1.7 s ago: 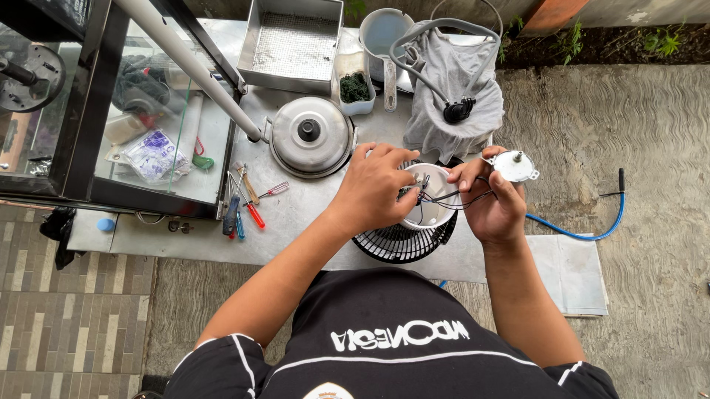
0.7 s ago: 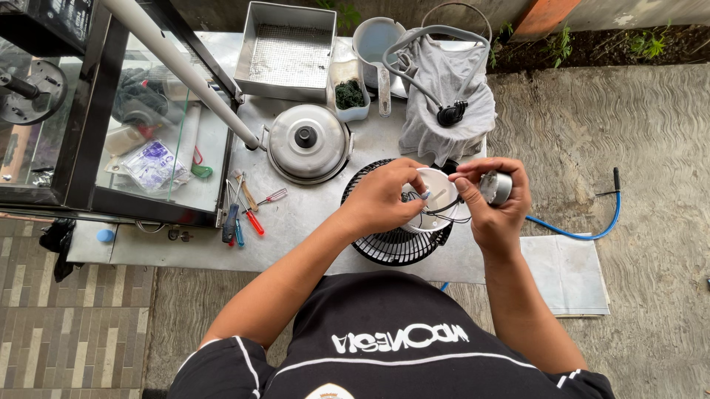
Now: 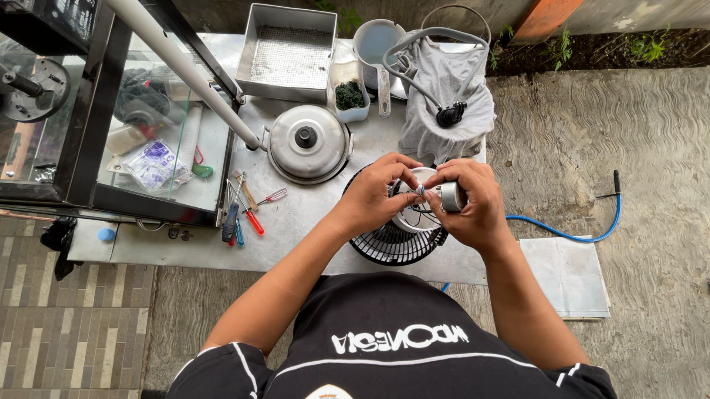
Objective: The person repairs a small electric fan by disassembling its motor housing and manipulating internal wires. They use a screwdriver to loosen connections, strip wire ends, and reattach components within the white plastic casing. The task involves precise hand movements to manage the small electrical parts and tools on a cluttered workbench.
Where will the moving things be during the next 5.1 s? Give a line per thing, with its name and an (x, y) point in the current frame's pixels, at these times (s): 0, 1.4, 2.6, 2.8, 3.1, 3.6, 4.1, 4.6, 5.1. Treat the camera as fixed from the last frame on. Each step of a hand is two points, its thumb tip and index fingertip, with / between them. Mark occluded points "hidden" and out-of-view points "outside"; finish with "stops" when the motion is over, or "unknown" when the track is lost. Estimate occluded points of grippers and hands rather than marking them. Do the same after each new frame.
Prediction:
small round silver motor: (450, 197) (469, 184) (469, 192) (466, 198) (456, 202) (455, 204) (444, 206) (449, 200) (477, 191)
left hand: (423, 200)/(414, 190) (425, 197)/(420, 188) (422, 197)/(420, 193) (422, 194)/(419, 191) (416, 194)/(416, 191) (419, 195)/(415, 188) (423, 199)/(416, 192) (418, 192)/(418, 188) (398, 192)/(414, 184)
right hand: (427, 194)/(434, 183) (432, 185)/(453, 175) (433, 186)/(455, 178) (431, 194)/(450, 186) (428, 198)/(439, 190) (425, 196)/(441, 188) (426, 194)/(435, 187) (428, 192)/(441, 183) (439, 188)/(460, 180)

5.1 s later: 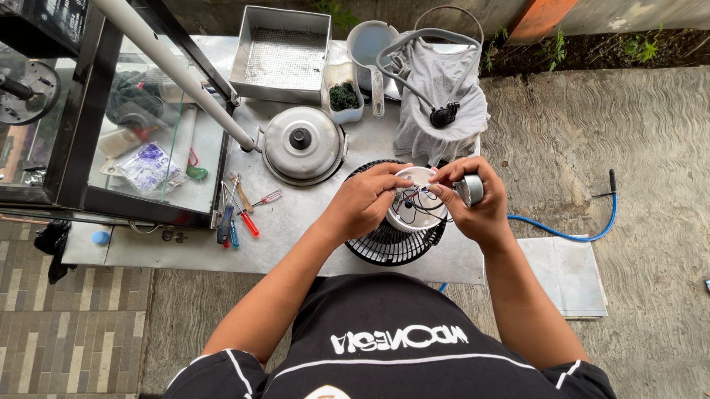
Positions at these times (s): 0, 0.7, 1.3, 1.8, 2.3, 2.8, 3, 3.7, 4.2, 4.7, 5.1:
small black fan with white motor housing: (404, 214) (403, 210) (394, 208) (411, 211) (431, 214) (433, 221) (433, 223) (434, 222) (433, 218) (406, 214) (382, 216)
small round silver motor: (470, 190) (460, 197) (441, 184) (487, 193) (511, 172) (514, 172) (515, 173) (512, 176) (515, 174) (471, 170) (437, 172)
left hand: (392, 192)/(408, 184) (399, 240)/(403, 171) (387, 234)/(386, 175) (412, 238)/(412, 184) (435, 233)/(441, 169) (441, 241)/(449, 176) (445, 243)/(450, 185) (460, 239)/(450, 201) (414, 196)/(424, 187) (402, 192)/(413, 178) (371, 187)/(386, 179)
right hand: (433, 187)/(454, 178) (426, 194)/(444, 186) (408, 179)/(425, 169) (453, 188)/(474, 177) (487, 178)/(500, 156) (499, 176)/(506, 157) (500, 178)/(505, 160) (500, 191)/(505, 165) (505, 186)/(508, 162) (453, 182)/(463, 155) (412, 184)/(425, 162)

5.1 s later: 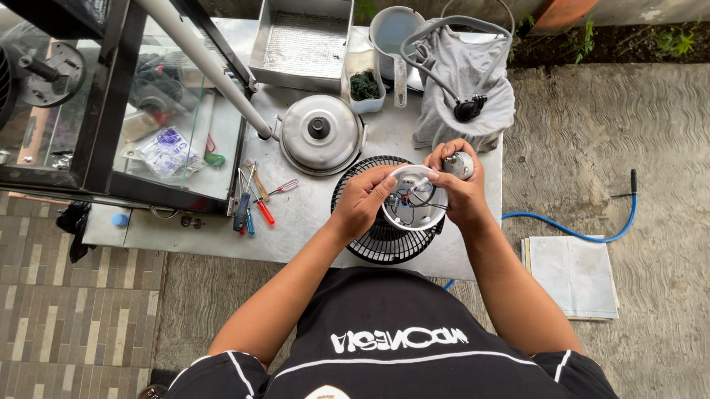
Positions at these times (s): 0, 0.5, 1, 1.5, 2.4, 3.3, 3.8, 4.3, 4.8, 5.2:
small black fan with white motor housing: (399, 208) (398, 209) (399, 212) (400, 212) (393, 214) (366, 203) (363, 203) (391, 204) (398, 198) (398, 211)
small round silver motor: (458, 166) (476, 150) (486, 175) (485, 182) (421, 233) hidden hidden (358, 232) (364, 248) (370, 262)
left hand: (391, 178)/(406, 171) (387, 178)/(396, 164) (401, 199)/(409, 200) (410, 197)/(402, 206) (399, 213)/(405, 173) (308, 192)/(312, 164) (300, 193)/(304, 166) (384, 218)/(403, 174) (373, 229)/(406, 208) (377, 235)/(406, 206)
right hand: (431, 177)/(447, 155) (481, 155)/(472, 133) (512, 166)/(471, 164) (518, 168)/(475, 162) (438, 211)/(432, 199) (385, 229)/(389, 184) (382, 230)/(382, 184) (396, 247)/(403, 171) (396, 248)/(409, 193) (392, 254)/(417, 198)

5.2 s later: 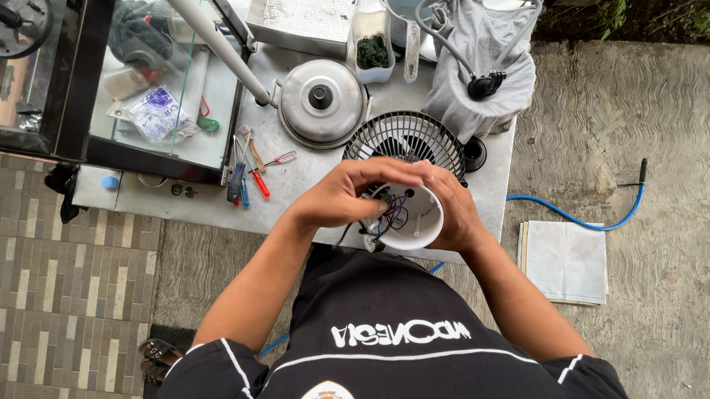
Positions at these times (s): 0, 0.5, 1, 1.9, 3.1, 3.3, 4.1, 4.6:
small black fan with white motor housing: (405, 186) (397, 193) (383, 188) (359, 193) (394, 182) (388, 180) (398, 176) (397, 179)
small round silver motor: (374, 242) (357, 230) (331, 200) (273, 164) hidden hidden hidden hidden
large screwdriver with dark blue-black handle: (235, 180) (235, 180) (235, 180) (237, 176) (425, 167) (453, 166) (506, 140) (488, 144)
left hand: (381, 211)/(414, 182) (350, 169)/(367, 158) (338, 168)/(356, 156) (257, 189)/(255, 180) (323, 136)/(348, 153) (314, 122)/(351, 139) (400, 136)/(426, 135) (413, 144)/(403, 147)
right hand: (394, 230)/(426, 173) (387, 215)/(447, 156) (384, 194)/(417, 147) (256, 205)/(249, 189) (414, 160)/(453, 121) (442, 158)/(465, 124) (498, 131)/(492, 127) (444, 147)/(457, 143)

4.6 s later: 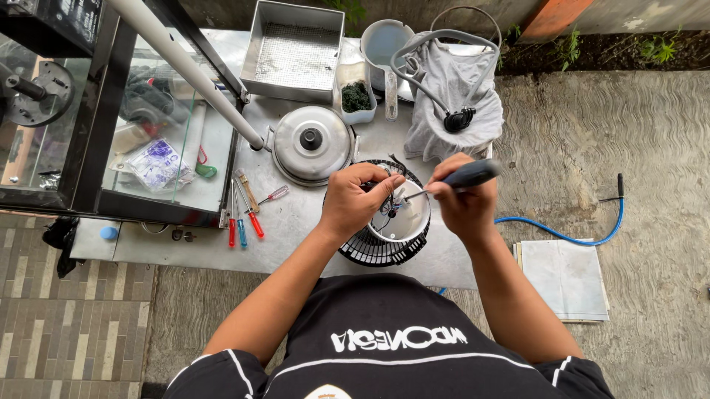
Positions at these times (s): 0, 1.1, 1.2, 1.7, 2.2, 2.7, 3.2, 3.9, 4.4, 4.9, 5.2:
large screwdriver with dark blue-black handle: (461, 178) (426, 181) (427, 181) (426, 181) (416, 179) (422, 180) (422, 180) (413, 181) (403, 176) (393, 168) (393, 179)
left hand: (399, 181)/(391, 184) (399, 183)/(394, 180) (399, 182)/(394, 179) (400, 184)/(394, 180) (395, 191)/(397, 181) (396, 191)/(406, 166) (423, 198)/(413, 180) (420, 197)/(414, 180) (415, 198)/(413, 182) (409, 194)/(408, 185) (405, 193)/(407, 184)
right hand: (426, 183)/(438, 178) (396, 193)/(419, 182) (396, 192)/(420, 180) (396, 193)/(419, 182) (389, 196)/(430, 142) (405, 187)/(426, 152) (410, 183)/(418, 159) (422, 169)/(412, 154) (420, 171)/(409, 153) (424, 171)/(415, 155) (408, 171)/(410, 155)

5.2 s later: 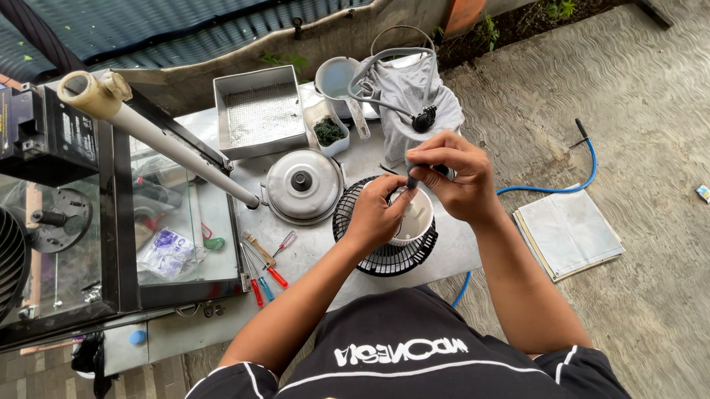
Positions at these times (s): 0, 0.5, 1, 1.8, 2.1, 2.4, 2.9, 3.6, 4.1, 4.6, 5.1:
small black fan with white motor housing: (394, 224) (403, 221) (408, 220) (403, 218) (401, 219) (400, 219) stops
large screwdriver with dark blue-black handle: (414, 177) (423, 170) (432, 167) (421, 168) (420, 169) (419, 169) (423, 172) (415, 169) (415, 169) (417, 170) (424, 161)
right hand: (411, 170)/(409, 155) (431, 169)/(424, 155) (441, 165)/(428, 154) (438, 170)/(420, 154) (428, 178)/(419, 157) (427, 171)/(412, 154) (421, 197)/(416, 132) (414, 195)/(411, 141) (410, 189)/(409, 145) (409, 193)/(408, 154) (421, 181)/(414, 142)

